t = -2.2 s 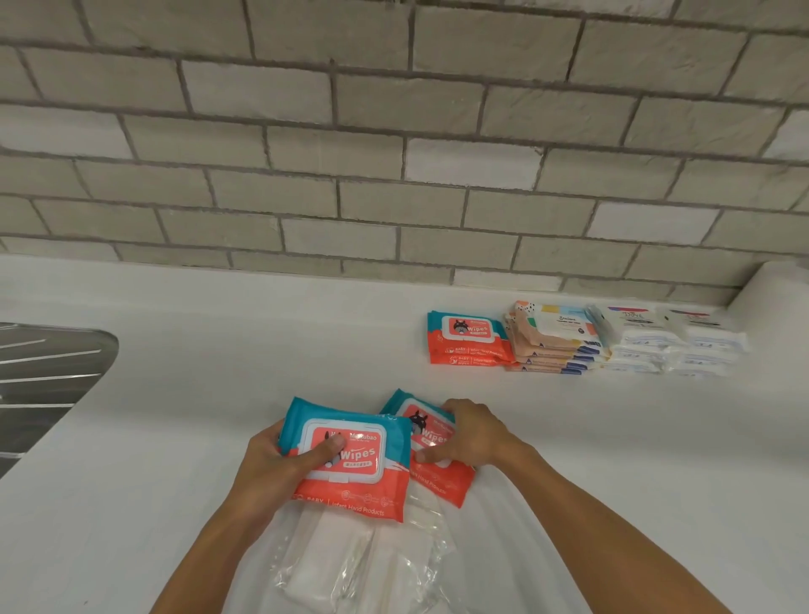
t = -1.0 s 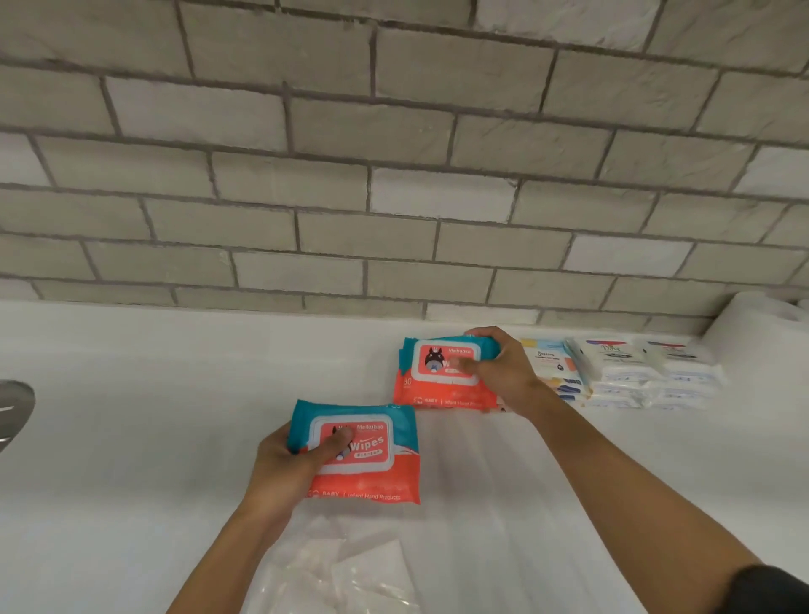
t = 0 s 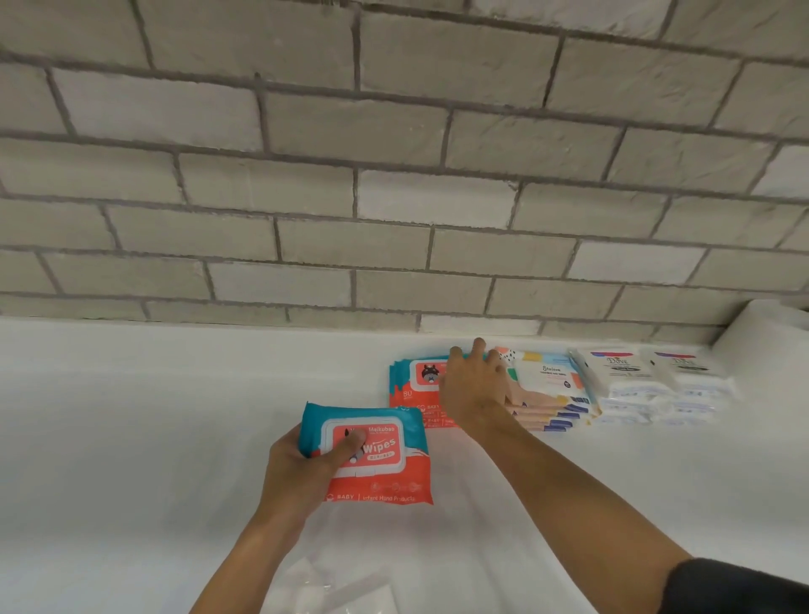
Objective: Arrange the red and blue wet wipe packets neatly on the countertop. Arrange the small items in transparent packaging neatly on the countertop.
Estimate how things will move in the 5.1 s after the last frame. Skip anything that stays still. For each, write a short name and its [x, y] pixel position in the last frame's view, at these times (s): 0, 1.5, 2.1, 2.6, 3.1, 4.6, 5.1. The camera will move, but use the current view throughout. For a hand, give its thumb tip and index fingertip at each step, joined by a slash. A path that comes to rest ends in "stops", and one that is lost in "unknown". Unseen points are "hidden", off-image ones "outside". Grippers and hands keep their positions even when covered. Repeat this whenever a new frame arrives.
red and blue wet wipe packet: [369, 453] [423, 392] [453, 368] stops
left hand: [357, 424]/[342, 416] [403, 365]/[397, 365] [437, 374]/[411, 346] [438, 374]/[417, 353] [440, 373]/[416, 355] [431, 487]/[433, 459] outside
right hand: [446, 383]/[457, 356] [428, 403]/[441, 379] [466, 376]/[482, 363] [472, 380]/[497, 353] [447, 407]/[450, 374] [481, 497]/[476, 478] outside

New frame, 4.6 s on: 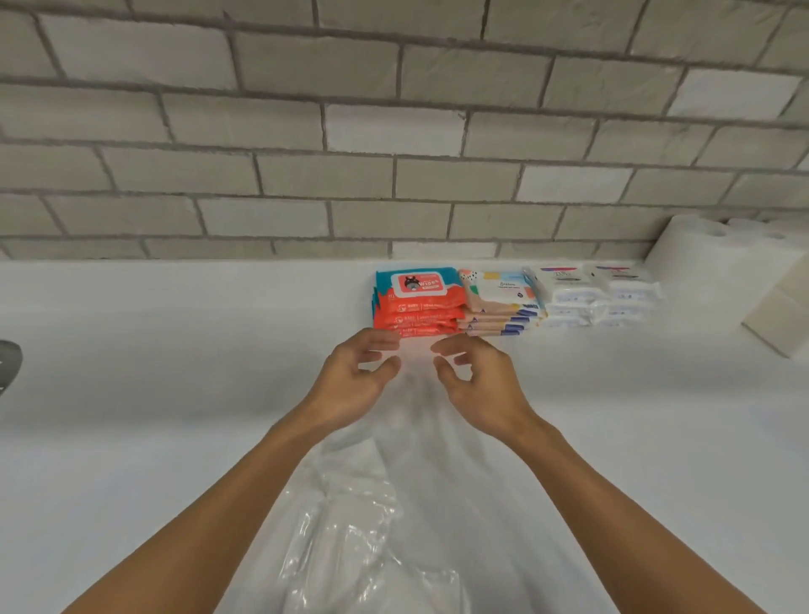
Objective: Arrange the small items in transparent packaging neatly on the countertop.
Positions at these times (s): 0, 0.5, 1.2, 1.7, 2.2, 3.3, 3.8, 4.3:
white tissue in clear wrapper: [411, 590] [411, 590] [373, 599] [352, 531] [334, 519] [256, 379] [282, 322] [289, 313]
white tissue in clear wrapper: hidden outside outside outside outside [295, 388] [313, 313] [313, 301]
left hand: [397, 354]/[399, 336] [380, 484]/[386, 461] [377, 570]/[370, 516] [355, 520]/[357, 506] [338, 502]/[339, 493] [248, 368]/[260, 368] [275, 316]/[269, 308] [291, 314]/[271, 297]
right hand: [436, 361]/[433, 349] [409, 531]/[410, 510] [390, 582]/[403, 541] [412, 529]/[418, 515] [417, 605]/[424, 548] [349, 388]/[372, 340] [351, 318]/[354, 284] [340, 315]/[336, 296]

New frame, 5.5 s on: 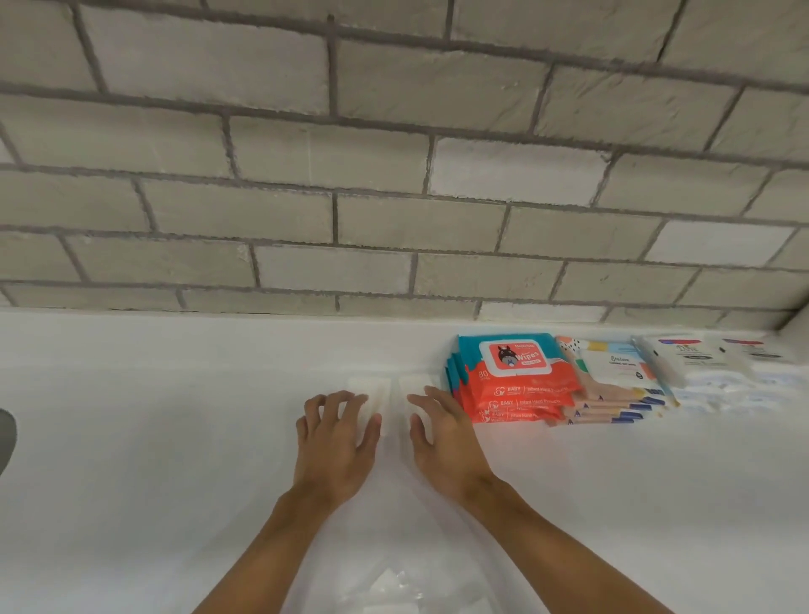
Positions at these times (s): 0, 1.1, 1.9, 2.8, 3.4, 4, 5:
white tissue in clear wrapper: [368, 398] [371, 430] [371, 430] [371, 430] [371, 430] [371, 430] hidden
white tissue in clear wrapper: [415, 395] [428, 426] [428, 426] [428, 426] [428, 426] [428, 426] hidden
white tissue in clear wrapper: hidden outside outside outside outside [359, 538] [367, 397]
white tissue in clear wrapper: hidden outside outside outside outside [487, 554] [416, 400]
left hand: [376, 417]/[365, 404] outside outside outside outside [346, 536]/[353, 518] [356, 381]/[336, 368]
right hand: [412, 416]/[407, 392] outside outside outside outside [487, 559]/[523, 499] [429, 389]/[440, 353]

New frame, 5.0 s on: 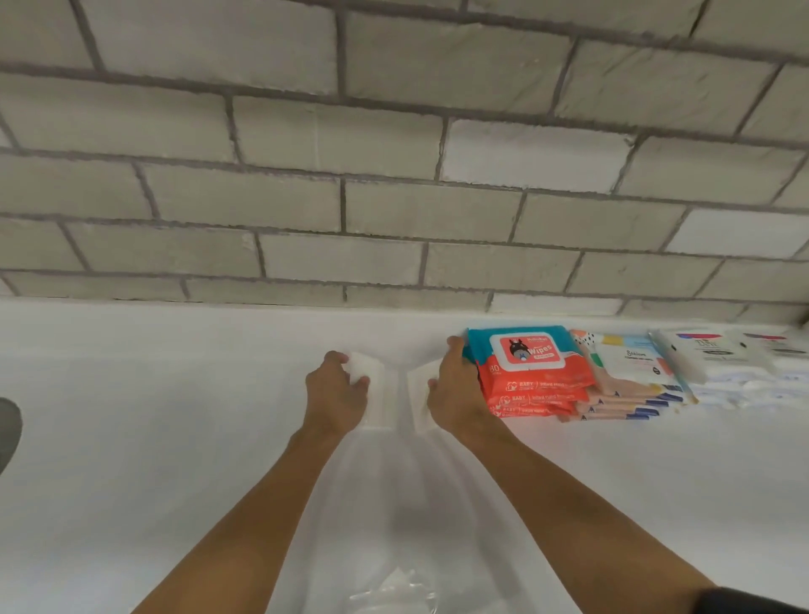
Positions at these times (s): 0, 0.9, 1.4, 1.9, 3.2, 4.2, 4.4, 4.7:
white tissue in clear wrapper: [485, 610] [485, 610] [485, 610] [485, 610] [481, 591] [514, 578] [525, 551] [539, 551]
left hand: [364, 373]/[344, 360] [384, 422]/[368, 370] [384, 417]/[371, 372] [423, 429]/[407, 380] outside outside outside outside
right hand: [438, 382]/[450, 346] [431, 428]/[422, 387] [438, 429]/[424, 390] [470, 450]/[458, 432] outside outside outside outside

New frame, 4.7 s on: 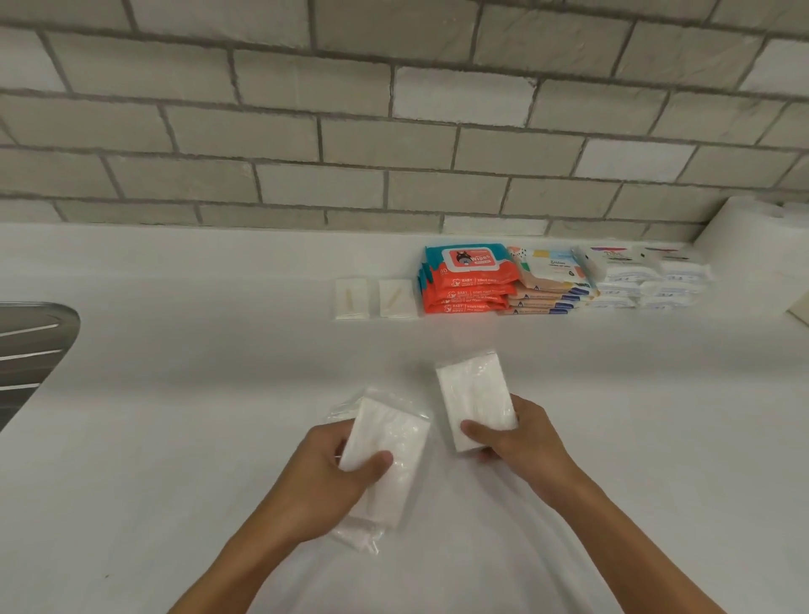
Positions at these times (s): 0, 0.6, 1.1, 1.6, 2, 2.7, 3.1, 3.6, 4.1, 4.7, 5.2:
white tissue in clear wrapper: [384, 461] [334, 380] [331, 305] [348, 286] [354, 295] stops
white tissue in clear wrapper: [477, 400] [425, 339] [395, 282] [399, 284] [396, 290] [397, 292] stops
white tissue in clear wrapper: [358, 532] [358, 532] [358, 532] [358, 532] [358, 532] [358, 532] [358, 532] [358, 532] [361, 489] [337, 486] [286, 460]
white tissue in clear wrapper: hidden hidden hidden hidden hidden hidden hidden hidden [364, 417] [364, 417] [346, 475]
left hand: [386, 449]/[391, 450] [321, 368]/[340, 360] [321, 299]/[326, 302] [342, 274]/[330, 271] [348, 285]/[327, 282] [362, 315]/[354, 292] [360, 310]/[343, 276] [372, 388]/[365, 366] [359, 462]/[343, 434] [362, 473]/[352, 457] [300, 440]/[292, 436]
right hand: [464, 426]/[473, 408] [416, 344]/[448, 310] [409, 282]/[404, 272] [401, 281]/[414, 271] [386, 304]/[404, 291] [395, 313]/[392, 294] [393, 317]/[390, 305] [414, 407]/[412, 398] [373, 478]/[393, 428] [355, 457]/[363, 449] [340, 473]/[373, 410]

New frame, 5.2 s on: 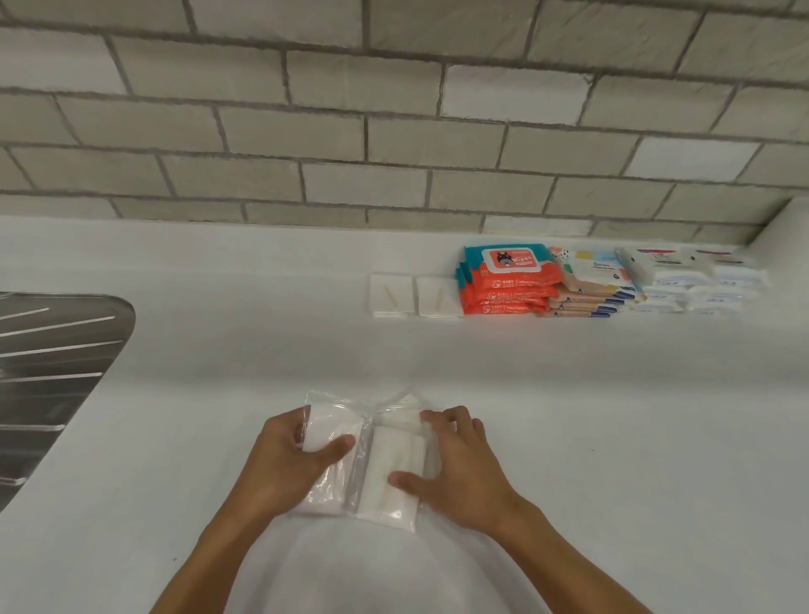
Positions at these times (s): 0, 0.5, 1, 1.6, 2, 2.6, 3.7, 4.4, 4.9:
white tissue in clear wrapper: [330, 456] [335, 436] [356, 367] [388, 285] [393, 291] stops
white tissue in clear wrapper: [392, 475] [399, 470] [433, 374] [437, 290] [427, 291] [429, 294] [440, 293] stops
white tissue in clear wrapper: [404, 413] [404, 413] [404, 413] [404, 413] [404, 413] [404, 413] [404, 413] [409, 447] [405, 414]
left hand: [351, 440]/[343, 436] [353, 413]/[352, 416] [359, 360]/[367, 346] [393, 279]/[372, 265] [393, 282]/[366, 266] [390, 286]/[370, 280] [407, 323]/[393, 308] [388, 436]/[377, 406] [392, 409]/[371, 396]
right hand: [389, 474]/[417, 412] [401, 467]/[428, 427] [436, 360]/[435, 347] [438, 270]/[461, 243] [433, 283]/[441, 249] [430, 294]/[431, 285] [438, 329]/[432, 322] [400, 451]/[432, 404] [415, 404]/[424, 404]

